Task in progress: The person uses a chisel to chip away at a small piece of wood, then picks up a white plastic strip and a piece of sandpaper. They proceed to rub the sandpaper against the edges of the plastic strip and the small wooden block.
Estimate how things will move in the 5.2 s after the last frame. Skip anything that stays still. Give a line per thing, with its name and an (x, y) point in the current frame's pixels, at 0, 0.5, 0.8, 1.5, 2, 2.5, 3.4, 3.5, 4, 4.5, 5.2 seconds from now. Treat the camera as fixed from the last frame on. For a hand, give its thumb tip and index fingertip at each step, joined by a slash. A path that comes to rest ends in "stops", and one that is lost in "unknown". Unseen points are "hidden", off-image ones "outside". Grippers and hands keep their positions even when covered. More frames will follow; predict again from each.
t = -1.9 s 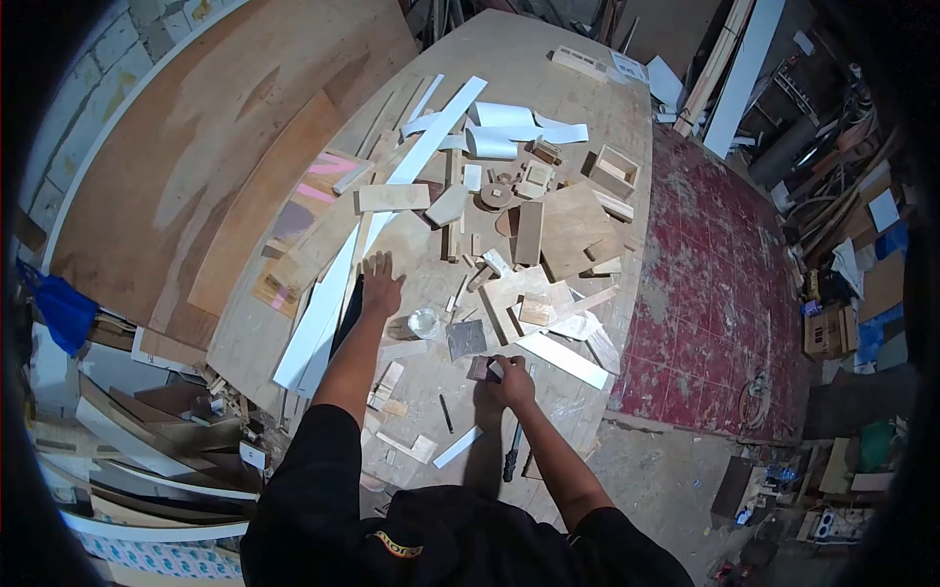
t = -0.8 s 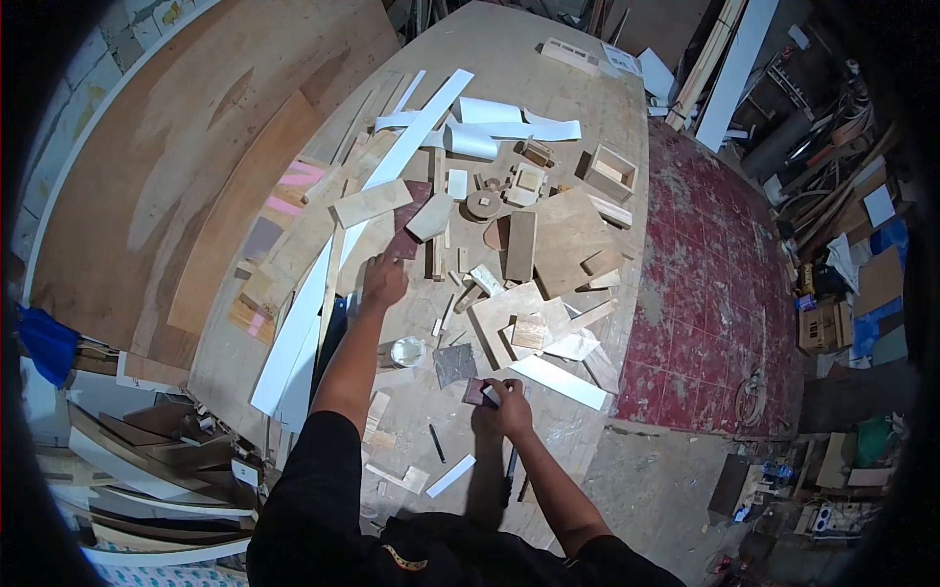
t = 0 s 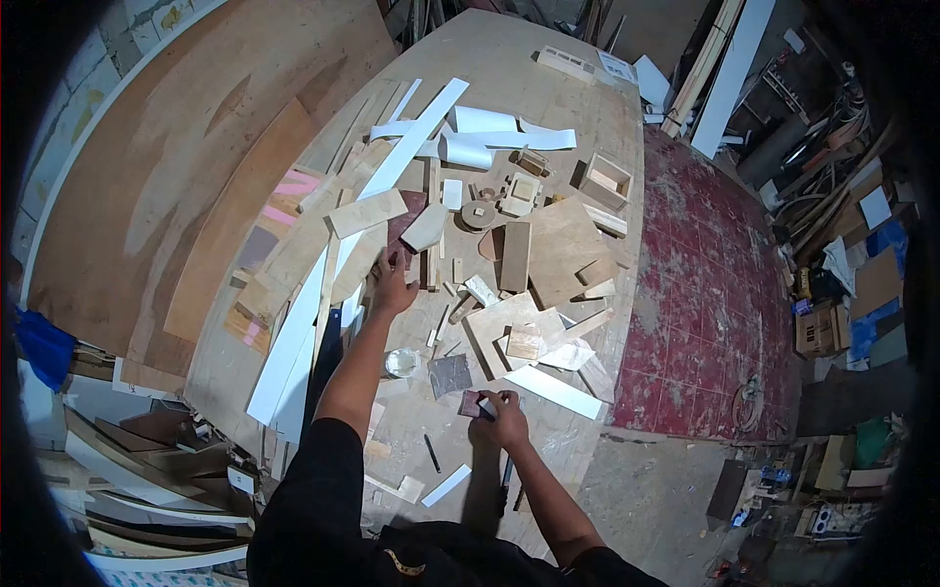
short white plastic strip: (488, 406) (488, 408) (488, 406) (510, 424) (553, 507) (565, 506) (491, 452) (489, 446) (556, 527) (526, 537) (524, 526)
long maroon sandpaper block: (404, 229) (407, 223) (407, 219) (357, 239) (347, 512) (490, 510) (430, 510) (441, 514) (505, 513) (511, 514) (512, 521)
flat rectangular wooden block: (521, 499) (521, 499) (521, 499) (521, 499) (521, 499) (537, 492) (468, 439) (463, 433) (477, 436) stops
left hand: (414, 284)/(397, 249) (421, 266)/(397, 235) (430, 258)/(404, 227) (333, 237)/(311, 231) (355, 548)/(366, 509) (508, 549)/(467, 509) (444, 548)/(404, 508) (446, 553)/(413, 510) (495, 539)/(480, 507) (494, 527)/(485, 505) (499, 520)/(504, 499)
right hand: (481, 422)/(485, 393) (482, 422)/(486, 394) (481, 421)/(484, 393) (509, 434)/(516, 413) (554, 496)/(552, 483) (550, 528)/(571, 494) (481, 472)/(498, 443) (480, 468)/(497, 437) (556, 513)/(560, 510) (530, 519)/(527, 517) (532, 509)/(528, 508)

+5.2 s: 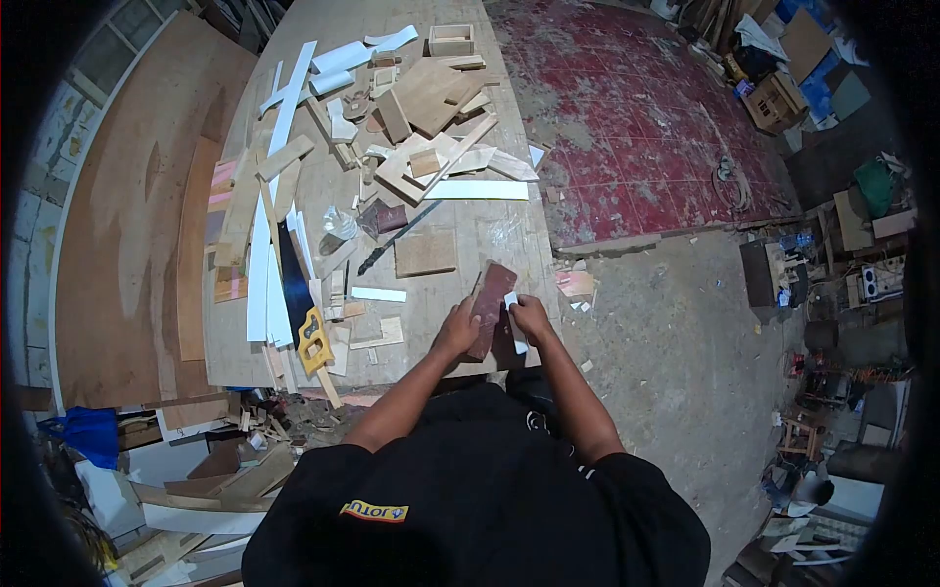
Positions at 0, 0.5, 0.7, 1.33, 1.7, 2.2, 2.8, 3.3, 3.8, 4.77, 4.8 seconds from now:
long maroon sandpaper block: (488, 310) (503, 340) (506, 341) (493, 299) (499, 301) hidden hidden (499, 301) stops
left hand: (476, 315)/(470, 292) (489, 321)/(503, 297) (495, 320)/(512, 296) (484, 331)/(467, 300) (494, 346)/(480, 306) unknown
right hand: (511, 300)/(509, 302) (523, 320)/(519, 308) (532, 331)/(531, 321) (513, 314)/(522, 311) (511, 304)/(519, 300) (506, 293)/(510, 293) (509, 310)/(514, 311) (503, 295)/(508, 295) (505, 294)/(507, 291) (521, 299)/(517, 275) (521, 299)/(517, 275)

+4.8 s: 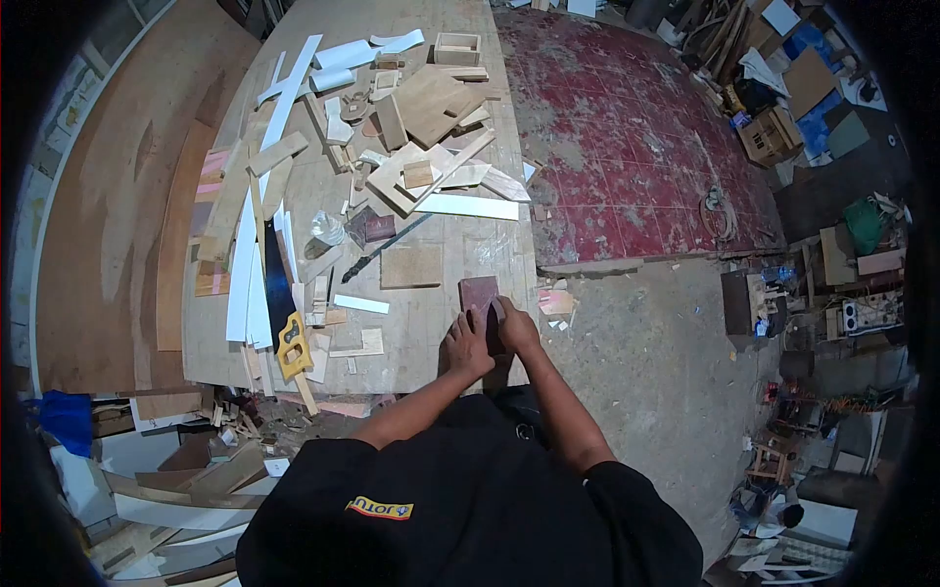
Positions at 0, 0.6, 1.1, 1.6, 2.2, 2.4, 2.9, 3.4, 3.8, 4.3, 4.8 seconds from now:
short white plastic strip: hidden (482, 322) (475, 321) (476, 319) (477, 317) (479, 317) (482, 318) (500, 305) (495, 319) stops
left hand: (497, 356)/(471, 307) (470, 337)/(477, 304) (467, 332)/(470, 322) (471, 335)/(473, 321) (465, 334)/(471, 320) (468, 335)/(472, 322) (468, 338)/(473, 322) (481, 286)/(487, 269) (488, 294)/(489, 278) (486, 293)/(486, 283) (470, 360)/(475, 309)
right hand: (504, 321)/(502, 296) (495, 322)/(496, 311) (488, 316)/(490, 315) (492, 316)/(494, 307) (489, 315)/(494, 307) (494, 301)/(496, 293) (504, 334)/(500, 323) (496, 308)/(494, 296) (492, 318)/(489, 300) (488, 323)/(491, 293) (493, 316)/(501, 295)

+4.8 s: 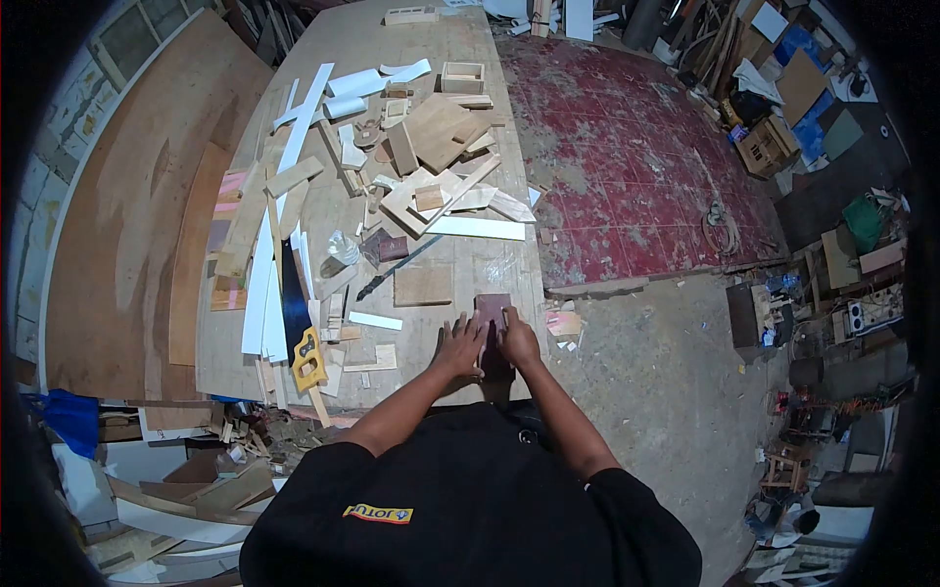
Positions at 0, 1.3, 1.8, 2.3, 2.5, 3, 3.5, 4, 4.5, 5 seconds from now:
short white plastic strip: (498, 335) (488, 325) (490, 345) (491, 356) (487, 317) (503, 281) (507, 277) (504, 293) (506, 296) (530, 314)
left hand: (481, 372)/(485, 323) (486, 373)/(482, 325) (486, 369)/(485, 328) (484, 370)/(484, 326) (484, 371)/(482, 328) (485, 288)/(483, 262) (510, 307)/(497, 262) (498, 288)/(496, 260) (498, 286)/(487, 266) (506, 298)/(500, 288)
right hand: (503, 330)/(509, 309) (492, 323)/(495, 299) (494, 346)/(499, 319) (495, 365)/(499, 335) (492, 313)/(498, 288) (507, 269)/(507, 259) (510, 278)/(514, 264) (506, 300)/(510, 282) (507, 316)/(513, 293) (534, 318)/(534, 308)

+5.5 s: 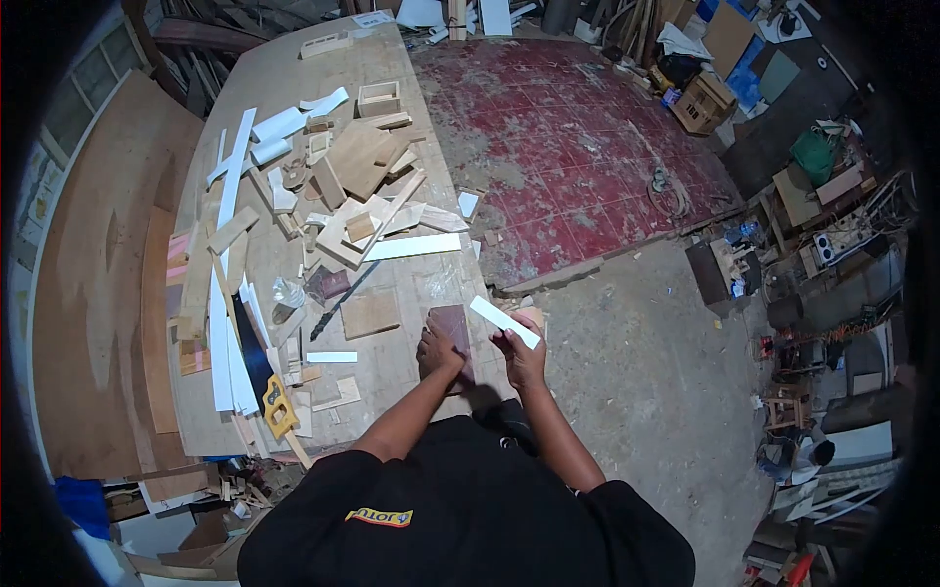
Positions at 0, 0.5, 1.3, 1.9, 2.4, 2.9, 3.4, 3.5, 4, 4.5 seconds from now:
short white plastic strip: (504, 321) (492, 330) (420, 327) (419, 330) (425, 350) (447, 316) (431, 313) (426, 330) (433, 318) (433, 352)
long maroon sandpaper block: (452, 345) (449, 350) (404, 341) (390, 337) (390, 346) (393, 358) (404, 338) (394, 330) (407, 339) (384, 342)
left hand: (466, 353)/(427, 325) (455, 343)/(449, 333) (379, 308)/(413, 306) (378, 302)/(401, 299) (400, 315)/(409, 301) (409, 324)/(415, 304) (387, 295)/(414, 292) (384, 288)/(406, 285) (405, 305)/(410, 291) (386, 298)/(400, 295)
right hand: (510, 330)/(512, 317) (496, 337)/(500, 327) (432, 344)/(424, 305) (418, 332)/(416, 298) (432, 354)/(414, 334) (452, 321)/(442, 295) (438, 321)/(435, 296) (436, 340)/(424, 318) (434, 319)/(432, 294) (434, 352)/(419, 332)

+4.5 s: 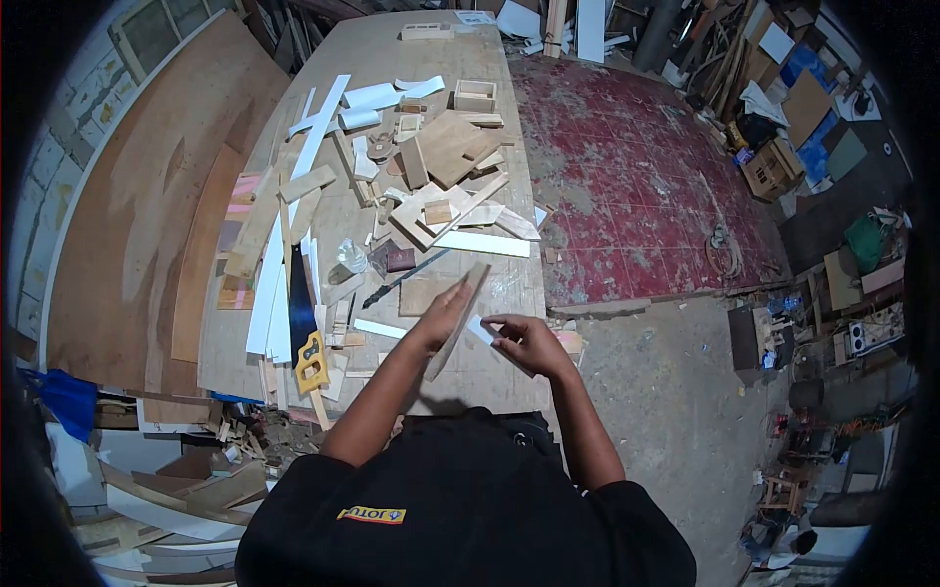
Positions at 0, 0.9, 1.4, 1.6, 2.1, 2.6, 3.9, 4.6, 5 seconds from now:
short white plastic strip: (496, 343) (481, 340) (500, 324) (497, 324) (490, 347) (509, 339) (476, 345) (496, 346) (493, 343)
long maroon sandpaper block: (457, 321) (464, 333) (468, 330) (476, 329) (461, 328) (453, 309) (456, 319) stops
left hand: (465, 281)/(475, 283) (458, 293)/(478, 300) (465, 289)/(480, 289) (470, 287)/(492, 291) (465, 287)/(475, 289) (452, 267)/(476, 276) (436, 273)/(469, 276) (469, 307)/(470, 299) (473, 307)/(471, 298)
right hand: (498, 344)/(488, 322) (481, 338)/(490, 314) (501, 326)/(506, 300) (497, 321)/(505, 295) (491, 346)/(489, 320) (508, 338)/(513, 314) (490, 375)/(479, 338) (499, 367)/(490, 335) (499, 366)/(491, 337)

